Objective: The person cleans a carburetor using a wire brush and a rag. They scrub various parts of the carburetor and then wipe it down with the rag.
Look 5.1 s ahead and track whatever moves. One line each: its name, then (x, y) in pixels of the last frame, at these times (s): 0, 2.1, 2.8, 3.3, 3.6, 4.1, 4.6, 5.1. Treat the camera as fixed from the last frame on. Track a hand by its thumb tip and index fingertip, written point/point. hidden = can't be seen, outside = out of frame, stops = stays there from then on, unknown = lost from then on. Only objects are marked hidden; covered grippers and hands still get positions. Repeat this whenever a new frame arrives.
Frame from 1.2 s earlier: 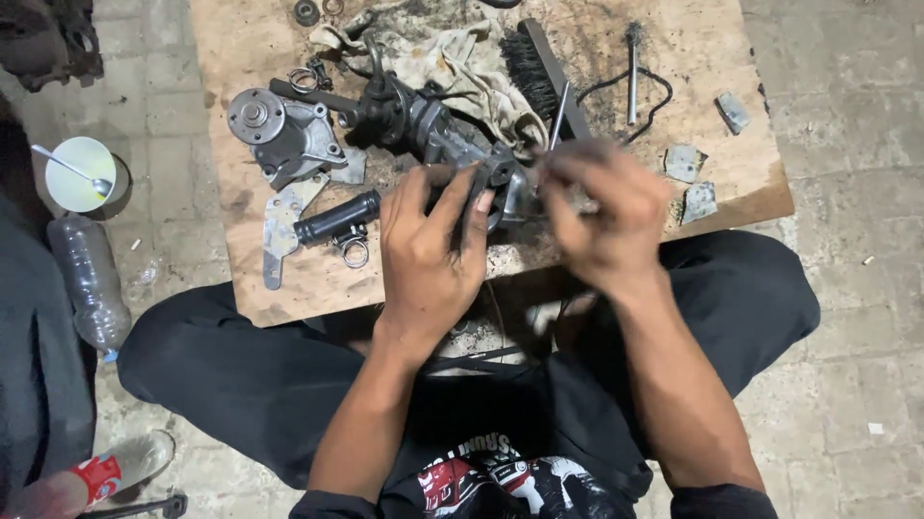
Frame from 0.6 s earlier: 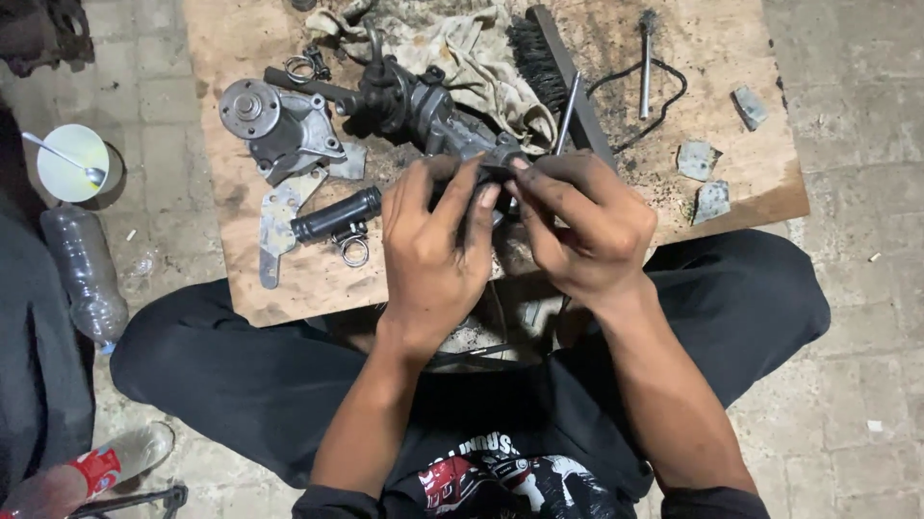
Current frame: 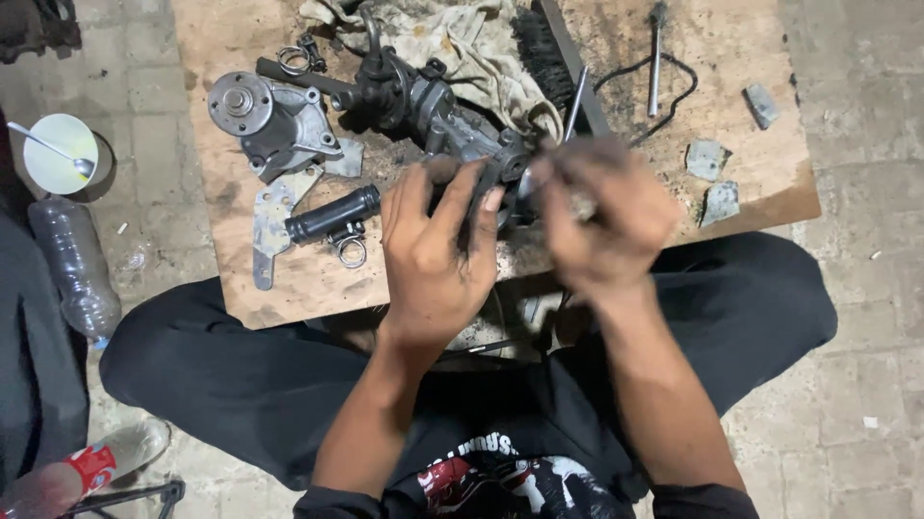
grey metal carburetor assembly: (450, 130) (467, 181) (467, 181) (467, 181) (467, 181) (381, 149) (384, 148) (403, 134)
stained off-white rag: (462, 49) hidden (694, 27) (577, 70) (500, 197) (499, 200) (467, 231) (484, 230)
left hand: (493, 192)/(487, 162) outside outside/(436, 22) unknown

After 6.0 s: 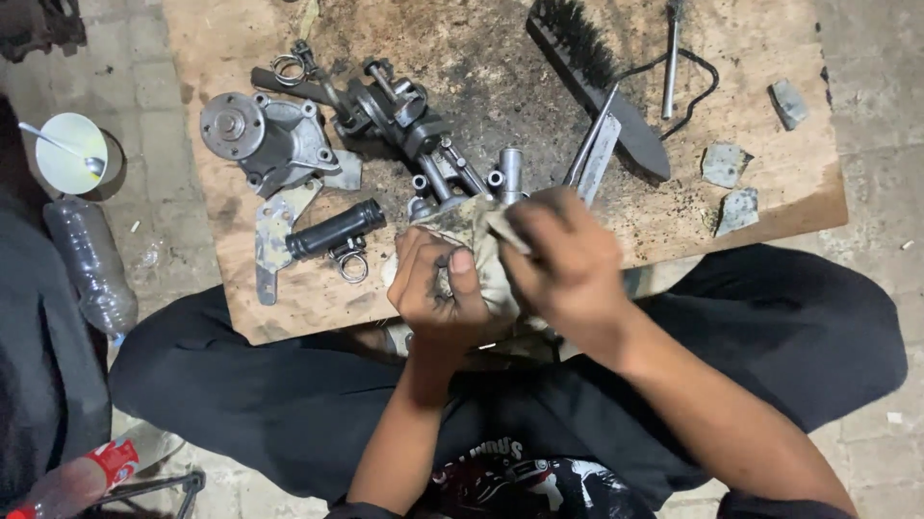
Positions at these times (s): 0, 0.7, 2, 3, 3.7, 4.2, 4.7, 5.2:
grey metal carburetor assembly: (437, 163) (436, 162) (408, 168) (411, 174) (424, 170) (447, 162) stops
stained off-white rag: (488, 259) (514, 262) (483, 257) (479, 263) (473, 263) (498, 282) (481, 248) (479, 247)
flat metal scraper blade: (598, 160) (592, 161) (506, 254) (507, 249) (488, 274) (509, 288) (500, 243) (499, 243)
left hand: (462, 248)/(468, 269) (469, 250)/(468, 272) (463, 258)/(469, 275) (463, 265)/(469, 280) (465, 265)/(468, 280) (475, 269)/(472, 248) (481, 268)/(472, 255) (474, 263)/(474, 263)
right hand: (504, 231)/(509, 212) (589, 190)/(608, 198) (515, 304)/(525, 301) (523, 279)/(515, 273) (518, 313)/(514, 315) (535, 332)/(527, 312) (506, 292)/(512, 263) (505, 299)/(505, 255)

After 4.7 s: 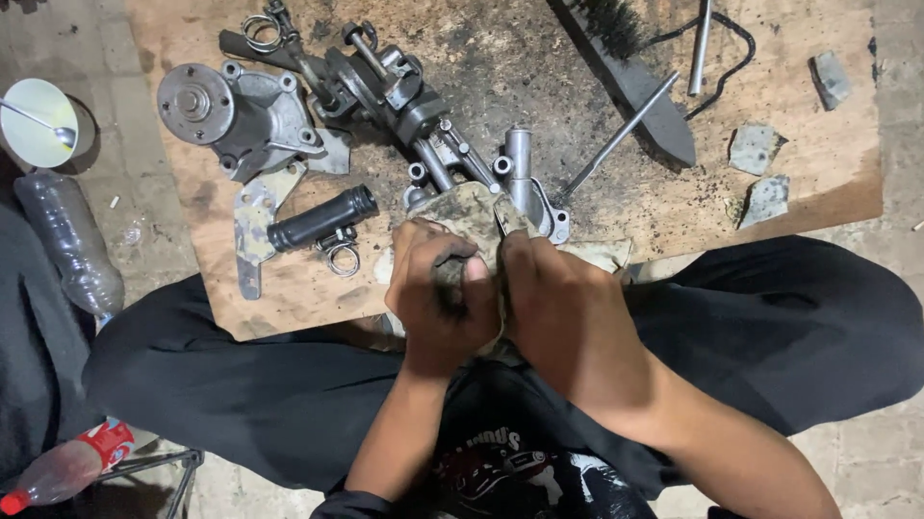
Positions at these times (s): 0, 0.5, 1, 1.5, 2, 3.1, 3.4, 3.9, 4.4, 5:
grey metal carburetor assembly: (439, 144) (429, 151) (423, 171) (448, 172) (434, 157) (444, 185) (444, 185) (422, 124) (479, 115) (471, 274)
stained off-white rag: (479, 238) (476, 240) (477, 251) (484, 260) (514, 288) (262, 401) (468, 274) (443, 213) (419, 208) (451, 342)
flat metal scraper blade: (501, 231) (501, 227) (501, 227) (510, 256) (520, 287) (683, 189) (706, 97) (683, 92) stops
left hand: (479, 260)/(469, 246) (469, 259)/(471, 256) (466, 262)/(467, 258) (464, 267)/(473, 260) (497, 272)/(482, 221) (109, 515)/(69, 487) (528, 261)/(552, 173) (534, 238)/(545, 190) (515, 273)/(545, 251) (446, 415)/(391, 416)
right hand: (507, 283)/(515, 252) (507, 288)/(508, 240) (513, 278)/(517, 266) (521, 321)/(520, 320) (550, 336)/(539, 310) (693, 225)/(693, 226) (701, 120)/(730, 106) (654, 179)/(677, 144) (627, 209)/(629, 178) (512, 371)/(546, 287)

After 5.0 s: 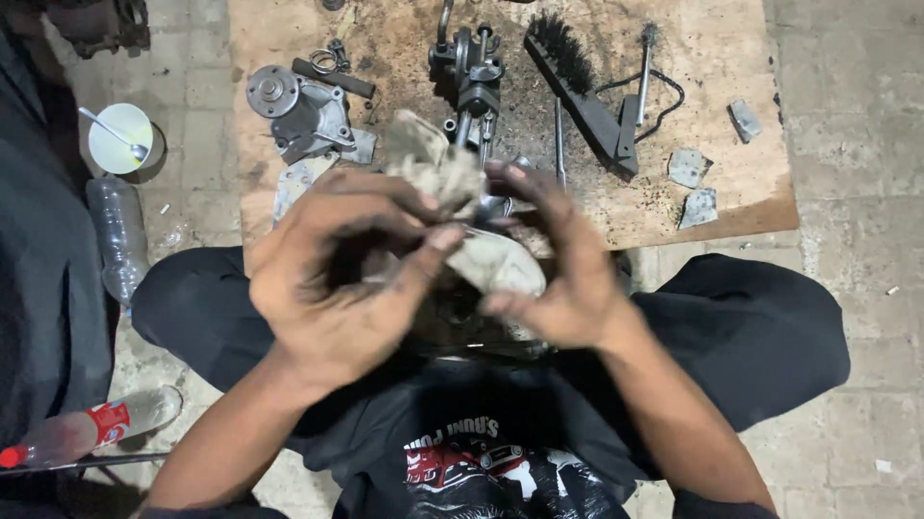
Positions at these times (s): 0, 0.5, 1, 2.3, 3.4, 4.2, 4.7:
grey metal carburetor assembly: (475, 127) (476, 131) (462, 108) (464, 114) (472, 121) stops
stained off-white rag: (455, 216) (581, 146) (520, 149) (515, 96) (534, 111) (507, 175) (528, 123)
left hand: (449, 245)/(417, 219) (472, 164)/(460, 120) (440, 169)/(465, 90) (435, 182)/(435, 90) (437, 186)/(434, 92) (444, 191)/(437, 93) (444, 191)/(437, 94)
right hand: (494, 284)/(520, 195) (568, 165)/(569, 127) (490, 209)/(502, 146) (518, 67)/(515, 117) (537, 56)/(545, 50) (535, 162)/(525, 139) (536, 129)/(520, 92)

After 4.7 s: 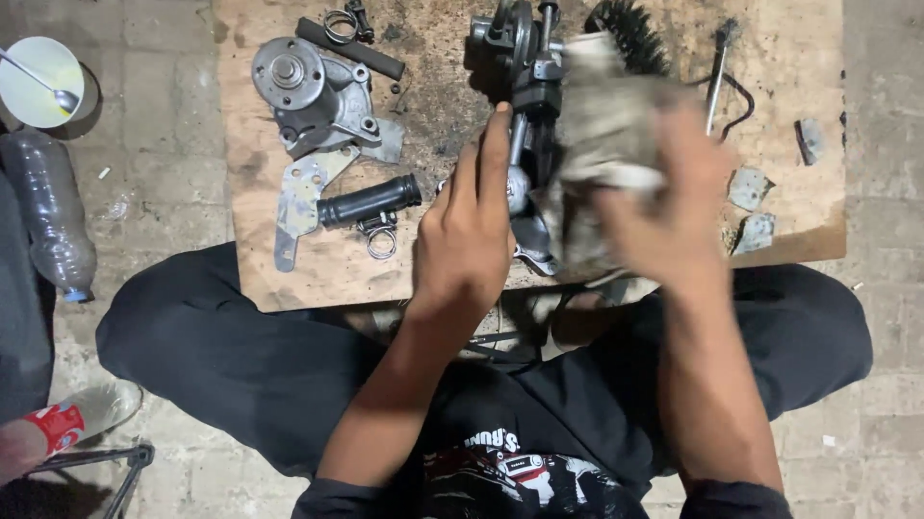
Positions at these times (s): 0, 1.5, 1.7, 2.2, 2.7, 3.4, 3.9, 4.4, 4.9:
grey metal carburetor assembly: (528, 133) (544, 150) (542, 146) (545, 123) (550, 148) (556, 145) (558, 147) (562, 157) (559, 157)
stained off-white rag: (606, 159) (701, 166) (613, 162) (528, 171) (693, 220) (698, 190) (880, 36) (785, 94) (785, 94)
thin pointed metal rod: hidden (616, 130) (616, 130) (616, 130) (616, 130) (616, 130) (616, 130) (617, 124) (666, 167)
left hand: (478, 212)/(496, 109) (485, 217)/(498, 115) (485, 222)/(497, 116) (485, 213)/(494, 114) (475, 212)/(492, 121) (489, 205)/(493, 143) (482, 202)/(496, 131) (484, 200)/(506, 129) (486, 205)/(498, 133)
right hand: (611, 165)/(606, 123) (787, 99)/(765, 79) (642, 119)/(650, 86) (548, 207)/(540, 157) (703, 220)/(676, 191) (685, 220)/(679, 167) (807, 73)/outside (641, 168)/(639, 152) (660, 180)/(670, 159)

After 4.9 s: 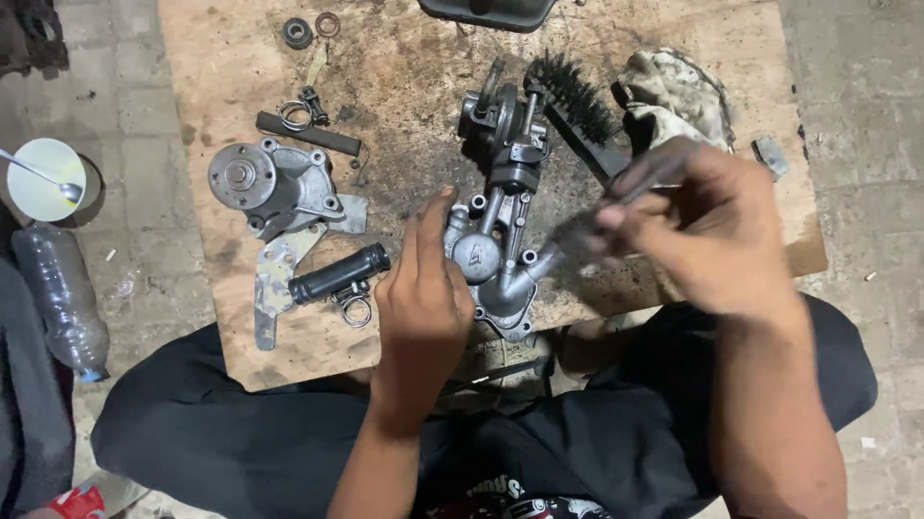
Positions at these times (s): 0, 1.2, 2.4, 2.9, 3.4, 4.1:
grey metal carburetor assembly: (505, 206) (515, 202) (512, 212) (514, 216) (519, 219) (519, 203)
thin pointed metal rod: (606, 209) (555, 233) (546, 229) (537, 252) (560, 234) (554, 237)
left hand: (444, 257)/(438, 194) (456, 263)/(454, 195) (458, 269)/(454, 209) (461, 275)/(456, 215) (460, 275)/(459, 212) (431, 281)/(437, 303)
right hand: (605, 221)/(611, 200) (525, 246)/(544, 249) (529, 249)/(533, 246) (529, 251)/(539, 266) (549, 255)/(544, 268) (565, 246)/(562, 216)

